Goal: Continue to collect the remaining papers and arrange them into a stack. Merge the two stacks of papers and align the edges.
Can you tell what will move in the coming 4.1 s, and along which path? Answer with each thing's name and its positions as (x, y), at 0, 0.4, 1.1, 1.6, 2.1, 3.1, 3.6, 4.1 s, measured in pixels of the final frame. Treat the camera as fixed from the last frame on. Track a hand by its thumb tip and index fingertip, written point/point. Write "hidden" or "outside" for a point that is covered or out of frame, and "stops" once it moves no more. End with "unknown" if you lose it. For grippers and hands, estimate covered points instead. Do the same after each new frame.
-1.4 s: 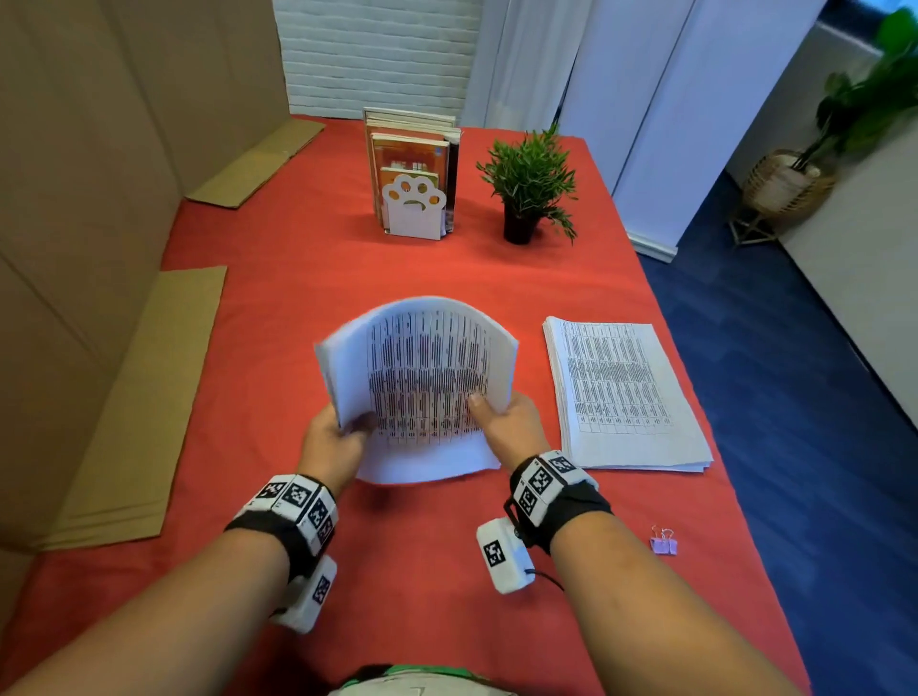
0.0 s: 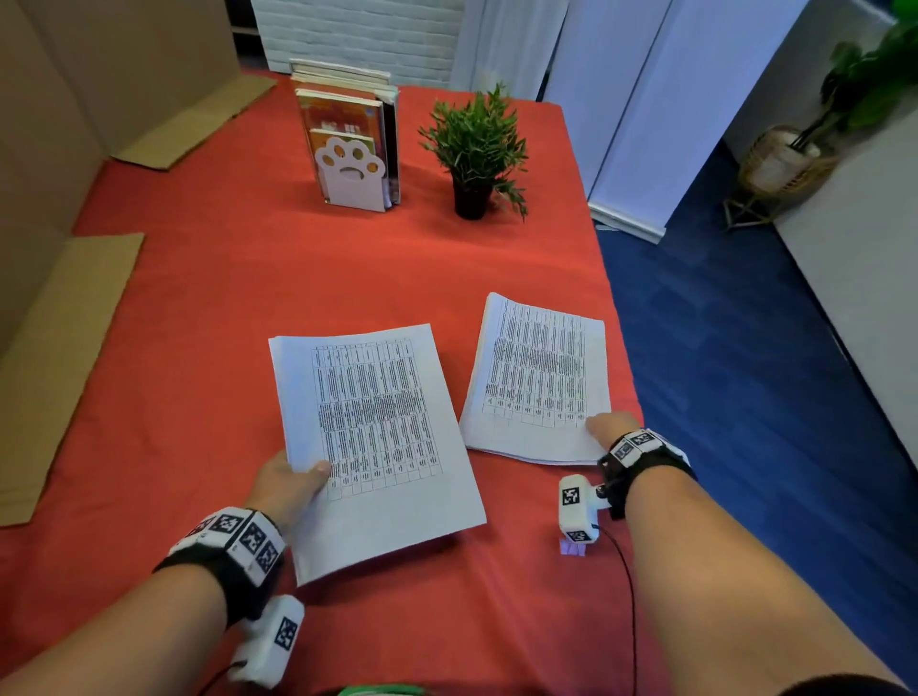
stack of printed papers: (376, 442) (360, 435) (394, 473) (381, 441) (376, 408) (368, 413) (399, 392) (366, 415)
stack of printed papers: (538, 382) (466, 416) hidden hidden hidden hidden hidden hidden
left hand: (328, 468)/(322, 455) (308, 450)/(305, 430) (332, 460)/(285, 436) (306, 448)/(307, 421) (312, 425)/(284, 372) (315, 418)/(309, 389) (312, 421)/(306, 379) (307, 410)/(303, 396)
right hand: (591, 428)/(600, 429) (498, 462)/(498, 448) (475, 473)/(477, 475) (458, 471)/(444, 450) (437, 450)/(450, 391) (453, 407)/(492, 333) (316, 430)/(269, 333) (456, 385)/(467, 327)

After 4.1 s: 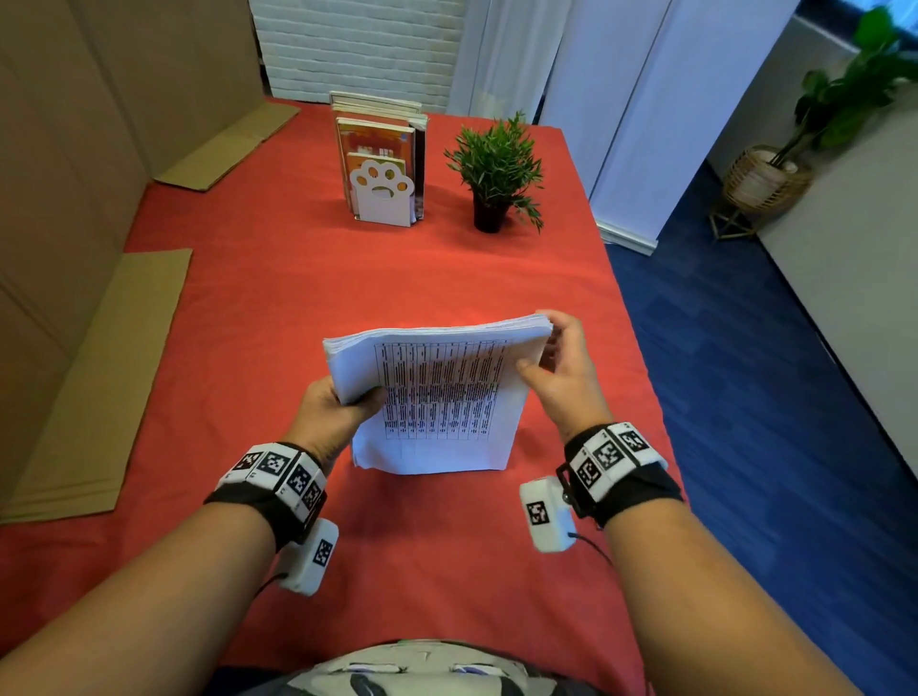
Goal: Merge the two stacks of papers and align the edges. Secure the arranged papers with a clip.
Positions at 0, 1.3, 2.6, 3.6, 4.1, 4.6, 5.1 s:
stack of printed papers: (438, 396) (425, 503) (405, 514) (394, 513) (390, 512) (397, 481) (398, 416)
purple binder clip: hidden (587, 512) (422, 470) (391, 401) (387, 386) (387, 386) (346, 326)
left hand: (380, 395)/(381, 381) (373, 475)/(346, 488) (373, 403)/(375, 413) (366, 412)/(368, 413) (360, 410)/(363, 412) (353, 392)/(356, 395) (313, 354)/(313, 337)
right hand: (517, 367)/(526, 318) (589, 512)/(603, 501) (439, 472)/(426, 493) (399, 402)/(393, 397) (411, 454)/(407, 451) (436, 410)/(470, 348) (492, 447)/(483, 447)

